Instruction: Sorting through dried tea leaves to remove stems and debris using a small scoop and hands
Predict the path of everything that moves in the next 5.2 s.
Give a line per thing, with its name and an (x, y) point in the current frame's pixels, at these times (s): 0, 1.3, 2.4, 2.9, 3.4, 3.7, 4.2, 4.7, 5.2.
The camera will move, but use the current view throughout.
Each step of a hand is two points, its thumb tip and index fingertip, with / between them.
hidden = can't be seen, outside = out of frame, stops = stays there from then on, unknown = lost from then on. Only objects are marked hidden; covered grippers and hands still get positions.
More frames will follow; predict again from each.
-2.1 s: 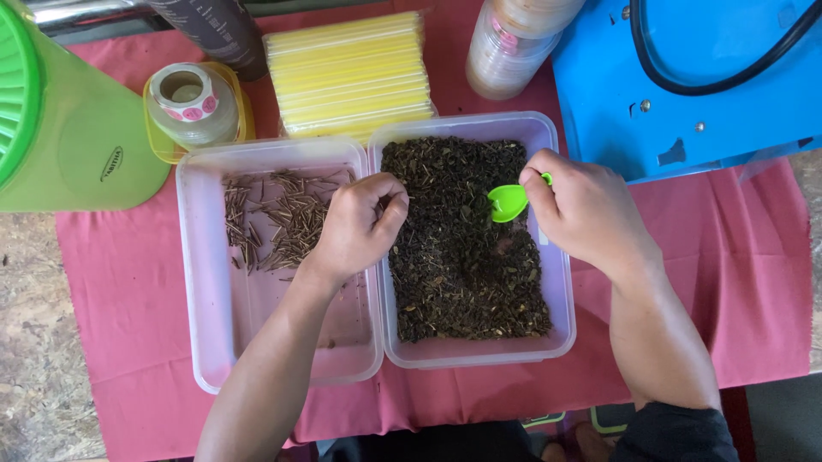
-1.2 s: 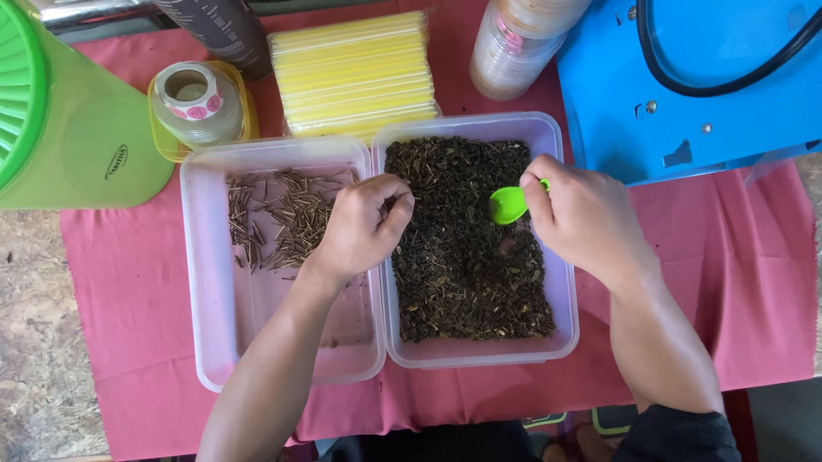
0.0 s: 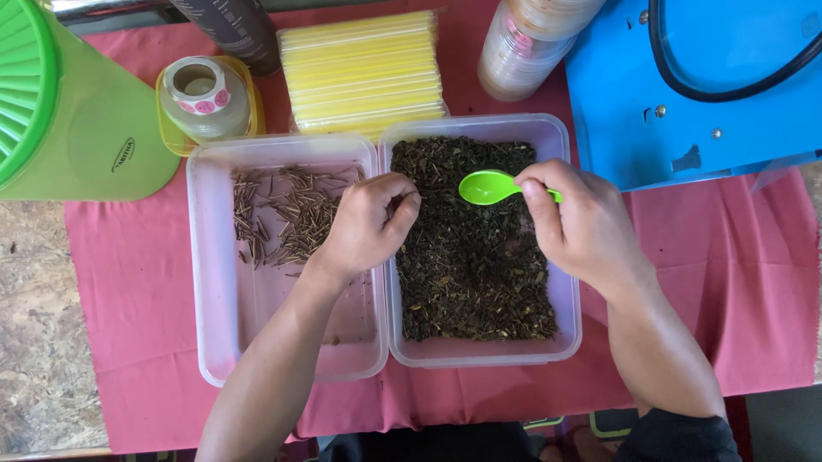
small green plastic scoop: (497, 187) (497, 202) (517, 207) (491, 202) (514, 197) (510, 199) (497, 217) (494, 222) (505, 208)
right hand: (528, 177)/(520, 186) (548, 168)/(530, 184) (560, 172)/(547, 190) (531, 178)/(521, 194) (549, 180)/(548, 191) (536, 198)/(534, 201) (534, 185)/(526, 203) (523, 179)/(519, 200) (551, 174)/(540, 193)

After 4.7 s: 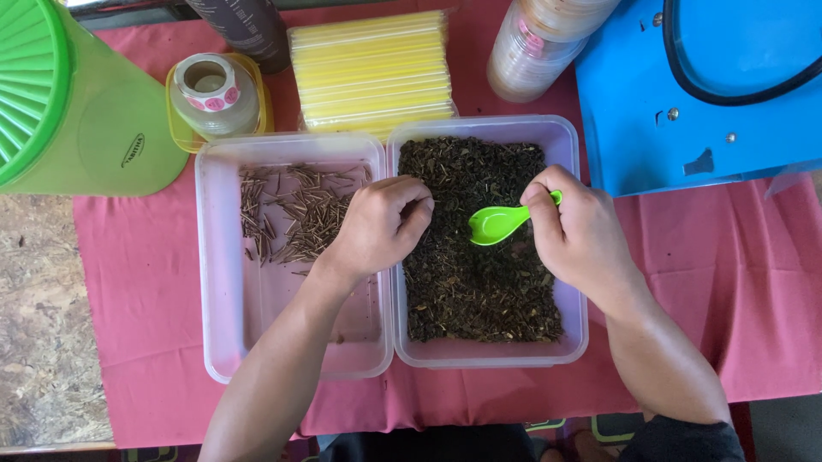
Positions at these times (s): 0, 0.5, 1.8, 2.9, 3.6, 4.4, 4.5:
small green plastic scoop: (502, 222) (514, 208) (502, 225) (487, 208) stops
left hand: (428, 201)/(427, 210) (427, 200)/(428, 208) (429, 201)/(429, 208) (438, 212)/(431, 229) (448, 216)/(438, 226) stops
right hand: (532, 179)/(528, 200) (560, 175)/(550, 194) (538, 185)/(534, 212) (541, 176)/(525, 193) (537, 178)/(523, 197) (535, 185)/(520, 200) (533, 186)/(519, 199)

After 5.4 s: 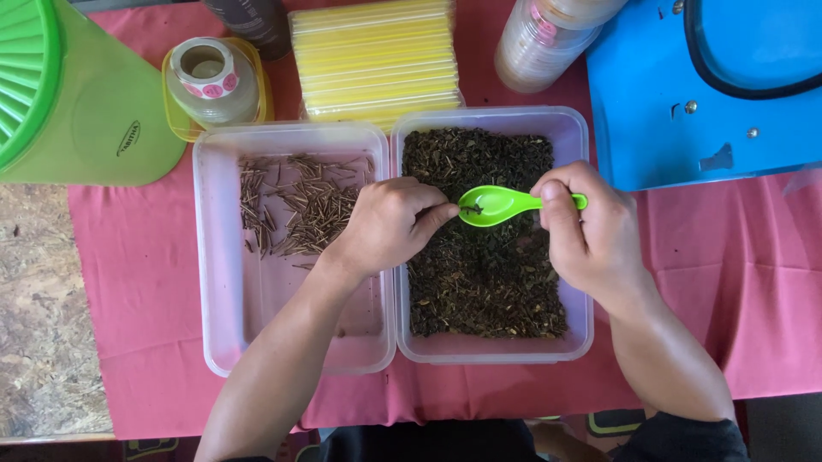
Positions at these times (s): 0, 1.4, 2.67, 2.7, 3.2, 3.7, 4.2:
small green plastic scoop: (500, 204) (485, 217) (503, 200) (504, 202) (506, 182) (480, 218) (485, 222)
left hand: (452, 207)/(445, 213) (426, 229)/(421, 226) (438, 215)/(446, 209) (437, 214)/(446, 207) (357, 222)/(350, 232) (410, 237)/(414, 231) (430, 237)/(427, 232)
right hand: (551, 182)/(537, 196) (543, 187)/(524, 201) (533, 201)/(527, 205) (532, 203)/(527, 206) (540, 187)/(533, 189) (517, 213)/(508, 219) (517, 215)/(511, 221)

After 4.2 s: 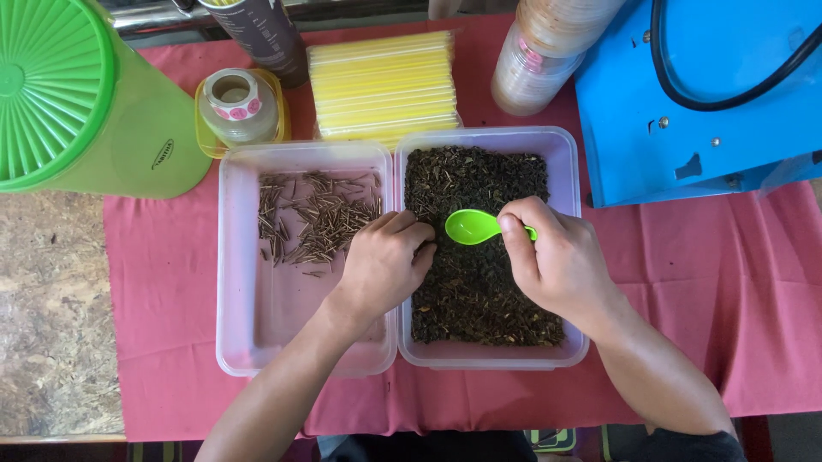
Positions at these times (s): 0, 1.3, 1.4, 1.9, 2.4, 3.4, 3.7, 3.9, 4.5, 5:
small green plastic scoop: (479, 226) (505, 247) (507, 251) (506, 247) (508, 211) (496, 220) stops
left hand: (431, 245)/(429, 241) (444, 207)/(447, 202) (445, 210)/(449, 205) (446, 207)/(449, 206) (448, 207)/(450, 203) (451, 213)/(455, 213) (451, 214)/(456, 213) (447, 211)/(454, 210) (444, 234)/(458, 227) (452, 241)/(465, 229)
right hand: (508, 219)/(504, 226) (510, 211)/(528, 232) (514, 212)/(532, 235) (518, 211)/(530, 231) (527, 199)/(533, 210) (522, 192)/(524, 211) (521, 185)/(518, 202) (520, 184)/(518, 202) (520, 184)/(515, 205) (530, 182)/(522, 205)

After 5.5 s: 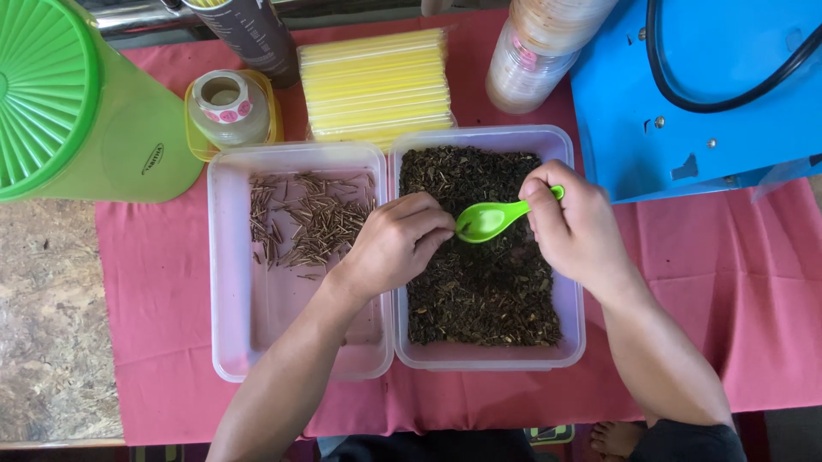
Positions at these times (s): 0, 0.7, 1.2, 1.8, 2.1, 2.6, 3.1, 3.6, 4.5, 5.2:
small green plastic scoop: (493, 218) (466, 226) (472, 208) (457, 200) (458, 200) (466, 198) stops
left hand: (450, 229)/(454, 229) (337, 251)/(334, 251) (369, 245)/(364, 238) (420, 218)/(424, 204) (422, 218)/(424, 208) (430, 215)/(426, 214) (418, 206)/(422, 205) (423, 211)/(425, 205) (428, 223)/(434, 221) (350, 244)/(346, 248)
right hand: (537, 180)/(526, 200) (501, 212)/(498, 217) (511, 199)/(505, 206) (481, 200)/(482, 201) (480, 198)/(481, 199) (493, 192)/(494, 195) (501, 191)/(498, 194) (492, 194)/(491, 197) (502, 182)/(499, 189) (522, 165)/(509, 181)

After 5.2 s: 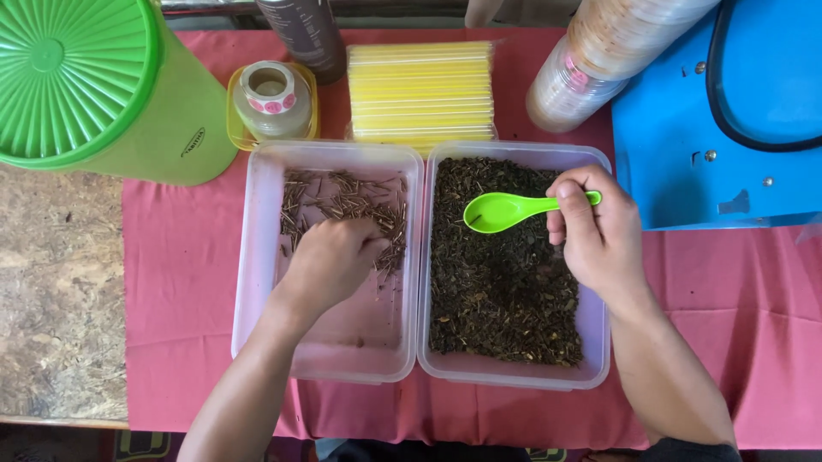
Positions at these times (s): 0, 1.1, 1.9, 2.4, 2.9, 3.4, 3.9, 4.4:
small green plastic scoop: (506, 210) (502, 216) (509, 182) (508, 190) (516, 189) (522, 184) (506, 186) (517, 188)
left hand: (379, 245)/(374, 248) (450, 231)/(440, 239) (434, 221)/(436, 222) (456, 227)/(461, 221) (459, 232)/(462, 223) (457, 224)/(456, 217) (451, 210)/(457, 207) (448, 218)/(461, 198)
right hand: (567, 182)/(550, 197) (552, 202)/(540, 212) (531, 197)/(525, 182) (528, 200)/(523, 190) (538, 201)/(533, 190) (545, 193)/(540, 183) (529, 190)/(523, 182) (544, 196)/(532, 188)

